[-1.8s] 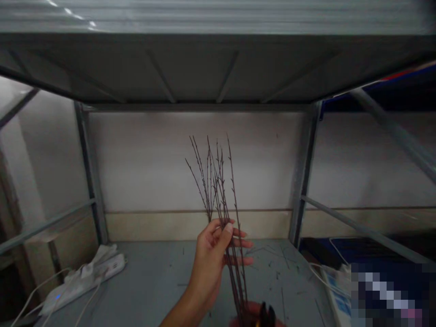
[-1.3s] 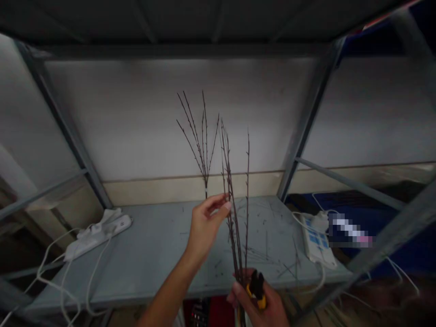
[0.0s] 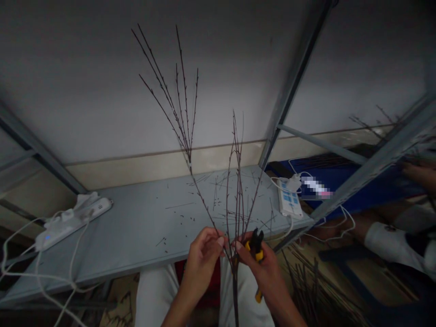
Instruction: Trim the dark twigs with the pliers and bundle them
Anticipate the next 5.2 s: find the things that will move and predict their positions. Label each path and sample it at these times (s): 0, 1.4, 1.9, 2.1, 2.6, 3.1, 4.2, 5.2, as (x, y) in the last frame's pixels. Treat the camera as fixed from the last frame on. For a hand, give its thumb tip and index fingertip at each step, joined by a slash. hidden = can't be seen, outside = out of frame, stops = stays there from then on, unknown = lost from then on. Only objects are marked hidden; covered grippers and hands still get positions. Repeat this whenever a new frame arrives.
bunch of dark budded twigs: (235, 232) hidden hidden hidden (215, 187) (213, 193) (232, 196) (238, 184)
yellow and black pliers: (255, 250) hidden hidden hidden (232, 209) (232, 214) (248, 223) (248, 207)

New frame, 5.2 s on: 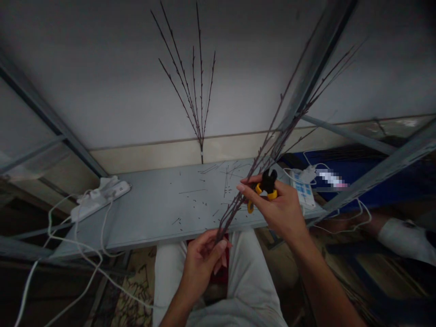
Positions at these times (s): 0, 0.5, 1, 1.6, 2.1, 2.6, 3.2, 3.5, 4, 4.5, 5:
bunch of dark budded twigs: (255, 168) (272, 165) (243, 167) (232, 188) (241, 180) (227, 175) (220, 169) (238, 170) (220, 180) (214, 184) (216, 186)
yellow and black pliers: (266, 188) (303, 183) (270, 205) (271, 210) (257, 203) (241, 205) (237, 201) (237, 199) (246, 196) (244, 197) (245, 204)
left hand: (224, 240)/(228, 236) (237, 239)/(240, 243) (230, 238)/(231, 233) (225, 229)/(236, 234) (229, 230)/(241, 252) (218, 222)/(224, 225) (203, 211)/(208, 205) (220, 204)/(219, 200) (213, 196)/(212, 197) (214, 201)/(211, 201) (216, 204)/(212, 206)
right hand: (242, 186)/(247, 185) (272, 178)/(272, 168) (242, 201)/(249, 190) (248, 207)/(249, 202) (237, 206)/(237, 201) (221, 211)/(226, 203) (219, 202)/(223, 202) (221, 202)/(225, 203) (230, 194)/(233, 196) (228, 197)/(230, 199) (229, 203)/(231, 204)

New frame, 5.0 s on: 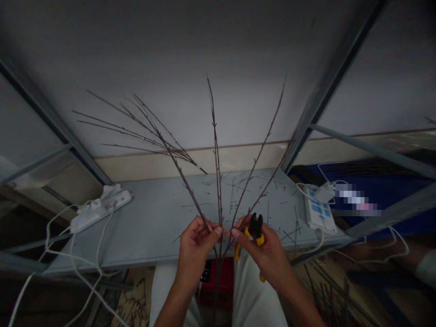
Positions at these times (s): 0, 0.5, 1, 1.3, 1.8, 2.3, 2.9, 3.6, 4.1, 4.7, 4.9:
bunch of dark budded twigs: (221, 207) (220, 210) (227, 200) (227, 201) (222, 207) (226, 214) (225, 218) (227, 217) (223, 218) (221, 219) (221, 221)
yellow and black pliers: (254, 233) (250, 237) (246, 235) (245, 234) (259, 246) (273, 272) (255, 219) (244, 233) (239, 235) (247, 222) (239, 223)
left hand: (220, 229)/(215, 231) (220, 233)/(212, 238) (222, 219)/(216, 226) (223, 222)/(211, 231) (222, 221)/(207, 230) (223, 227)/(209, 235) (224, 241)/(208, 246) (224, 242)/(206, 247) (220, 242)/(202, 250) (219, 238)/(209, 242) (219, 239)/(205, 245)
right hand: (236, 231)/(238, 230) (227, 235)/(235, 235) (226, 232)/(232, 237) (229, 230)/(230, 239) (243, 241)/(243, 249) (272, 264)/(259, 268) (231, 223)/(244, 223) (258, 235)/(251, 231) (252, 232)/(246, 232) (230, 225)/(236, 237) (224, 227)/(228, 226)

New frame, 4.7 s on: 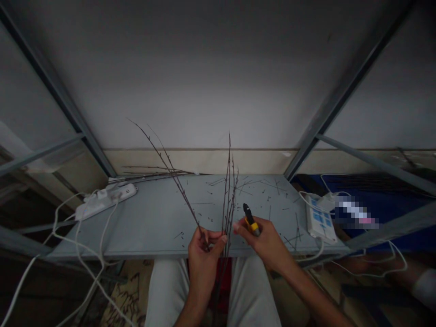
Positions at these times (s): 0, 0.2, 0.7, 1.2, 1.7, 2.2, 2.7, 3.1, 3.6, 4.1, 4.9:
bunch of dark budded twigs: (226, 218) (227, 220) (224, 218) (219, 224) (219, 214) (219, 210) (218, 209) (221, 211) (220, 213) (217, 202) (220, 196)
yellow and black pliers: (252, 223) (245, 223) (242, 221) (248, 224) (250, 226) (251, 227) (253, 223) (238, 209) (234, 208) (246, 195) (240, 184)
left hand: (223, 236)/(213, 239) (225, 237)/(210, 242) (219, 233)/(205, 240) (215, 234)/(203, 238) (216, 226)/(208, 233) (217, 216)/(213, 217) (218, 212)/(214, 207) (224, 215)/(219, 209) (225, 215)/(218, 210) (222, 211)/(218, 208) (223, 207)/(222, 207)
right hand: (236, 224)/(240, 237) (230, 226)/(234, 225) (228, 228)/(230, 226) (235, 227)/(233, 225) (236, 227)/(235, 225) (237, 228)/(236, 227) (243, 223)/(244, 220) (248, 211)/(240, 205) (243, 208)/(238, 207) (233, 195)/(232, 198) (227, 190)/(229, 191)

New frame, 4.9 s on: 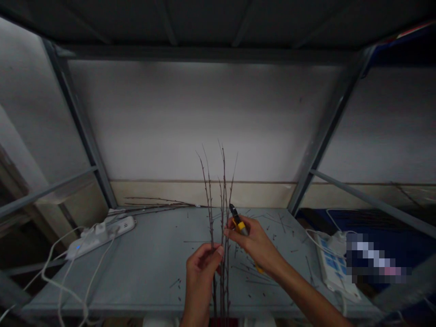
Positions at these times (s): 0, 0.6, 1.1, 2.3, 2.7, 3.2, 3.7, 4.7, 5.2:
bunch of dark budded twigs: (220, 236) (223, 232) (223, 231) (220, 231) (223, 225) (224, 219) (227, 240) (231, 263) (230, 275)
yellow and black pliers: (239, 223) (241, 215) (252, 210) (241, 222) (248, 196) (248, 191) (247, 193) (245, 274) (245, 291)
left hand: (223, 249)/(222, 249) (223, 239)/(225, 241) (228, 237)/(226, 233) (224, 236)/(223, 235) (227, 238)/(224, 235) (228, 239)/(226, 236) (223, 245)/(227, 245) (229, 277)/(225, 254) (230, 288)/(229, 269)
right hand: (226, 230)/(229, 231) (226, 220)/(229, 218) (251, 214)/(249, 209) (248, 221)/(247, 223) (230, 199)/(234, 200) (232, 194)/(232, 196) (233, 197)/(237, 203) (229, 278)/(231, 267) (231, 297)/(233, 299)

